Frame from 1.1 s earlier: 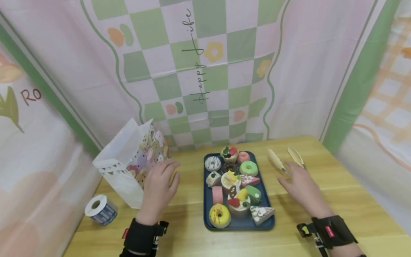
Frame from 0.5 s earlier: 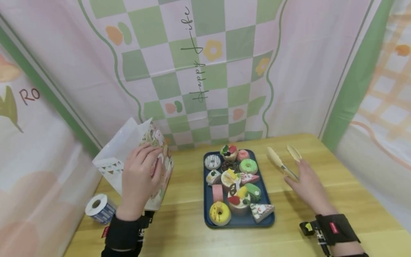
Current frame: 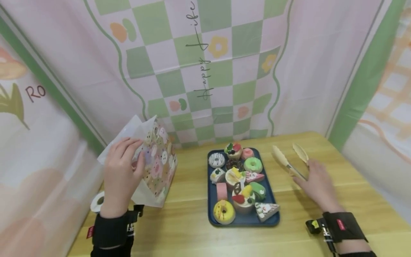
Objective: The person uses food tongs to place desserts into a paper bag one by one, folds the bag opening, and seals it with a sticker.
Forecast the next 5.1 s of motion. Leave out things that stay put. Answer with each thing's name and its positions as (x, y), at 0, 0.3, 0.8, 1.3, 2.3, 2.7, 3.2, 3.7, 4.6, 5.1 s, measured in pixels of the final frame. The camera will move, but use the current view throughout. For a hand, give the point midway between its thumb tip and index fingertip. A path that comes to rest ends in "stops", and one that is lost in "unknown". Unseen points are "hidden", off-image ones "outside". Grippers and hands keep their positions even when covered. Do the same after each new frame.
white paper bag with cartoon print: (145, 158) (145, 158) (145, 158) (143, 158) (145, 161) (147, 163) (153, 163) (158, 163) (163, 166) (165, 163)
metal food tongs with cream tips: (293, 161) (293, 161) (293, 161) (295, 162) (299, 161) (299, 159) (290, 161) (286, 176) (300, 199) (301, 207)
left hand: (150, 147) (138, 144) (135, 152) (141, 164) (145, 175) (147, 179) (153, 180) (159, 183) (168, 188) (172, 186)
right hand: (308, 170) (309, 168) (312, 178) (311, 176) (312, 177) (313, 173) (306, 169) (303, 179) (319, 202) (321, 210)

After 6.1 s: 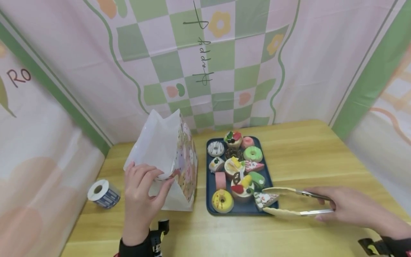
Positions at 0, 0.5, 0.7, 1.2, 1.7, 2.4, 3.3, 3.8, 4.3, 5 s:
white paper bag with cartoon print: (164, 157) (163, 158) (161, 159) (160, 161) (160, 162) stops
metal food tongs with cream tips: (299, 202) (297, 203) (298, 203) (301, 203) (313, 191) (287, 157) (247, 136) (228, 131) (210, 133) (190, 141)
white triangular cake slice: (265, 200) (265, 200) (265, 200) (267, 199) (276, 182) (249, 148) (209, 128) (189, 123) (170, 126) (153, 137)
right hand: (317, 204) (318, 206) (318, 206) (322, 205) (335, 192) (308, 161) (267, 139) (250, 135) (232, 137) (213, 144)

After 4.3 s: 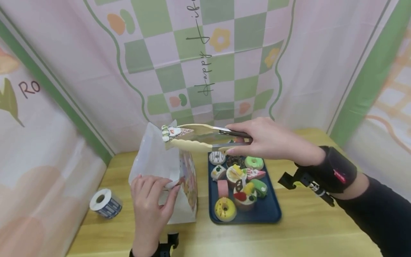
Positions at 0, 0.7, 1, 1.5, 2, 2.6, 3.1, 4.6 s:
metal food tongs with cream tips: (213, 139) (194, 146) (190, 148) (194, 143) (215, 142) (240, 150) (253, 167) (256, 198)
white triangular cake slice: (174, 133) (158, 143) (153, 146) hidden hidden hidden hidden hidden
right hand: (234, 142) (216, 149) (212, 149) (216, 145) (237, 152) (258, 160) (270, 175) (274, 202)

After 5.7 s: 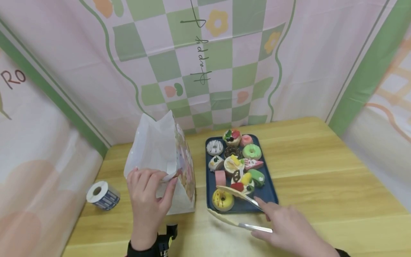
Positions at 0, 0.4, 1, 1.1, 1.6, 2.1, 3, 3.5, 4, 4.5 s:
metal food tongs with cream tips: (242, 211) (240, 212) (239, 211) (240, 211) (235, 201) (237, 181) (236, 141) (211, 135) (190, 142) (178, 147)
yellow iced donut: (223, 199) (223, 199) (223, 197) (222, 197) (219, 188) (215, 166) (204, 124) (183, 122) (157, 132) (147, 138)
right hand: (260, 215) (260, 217) (262, 218) (261, 217) (261, 211) (259, 190) (257, 148) (237, 142) (214, 146) (202, 150)

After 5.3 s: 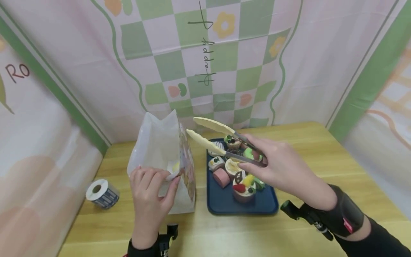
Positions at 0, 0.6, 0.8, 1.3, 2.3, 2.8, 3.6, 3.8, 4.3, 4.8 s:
metal food tongs with cream tips: (229, 143) (265, 172) (267, 176) (267, 187) (266, 199) (264, 199) (263, 200) (263, 200) (263, 199) (271, 188)
round cake with fruit and pretzel topping: (244, 188) (244, 188) (244, 188) (244, 188) (244, 188) (244, 188) (244, 186) (245, 186) (245, 185) (252, 177)
right hand: (247, 151) (280, 179) (282, 184) (284, 194) (283, 204) (281, 204) (280, 205) (280, 205) (281, 204) (288, 197)

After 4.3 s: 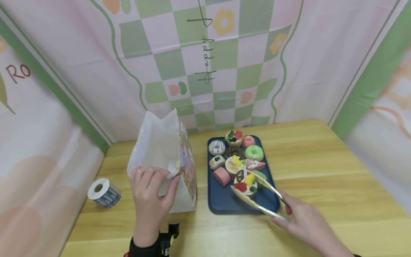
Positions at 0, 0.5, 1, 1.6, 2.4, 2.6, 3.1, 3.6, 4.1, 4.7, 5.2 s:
metal food tongs with cream tips: (264, 198) (272, 187) (270, 172) (260, 154) (235, 131) (230, 127) (215, 121) (196, 121) (180, 129) (183, 127) (227, 140)
round cake with fruit and pretzel topping: (245, 185) (252, 176) (247, 160) (233, 145) (208, 126) (202, 123) (186, 116) (167, 117) (153, 128) (170, 167) hidden
right hand: (282, 203) (290, 196) (287, 181) (279, 162) (258, 140) (253, 136) (237, 124) (220, 125) (204, 132) (207, 134) (246, 145)

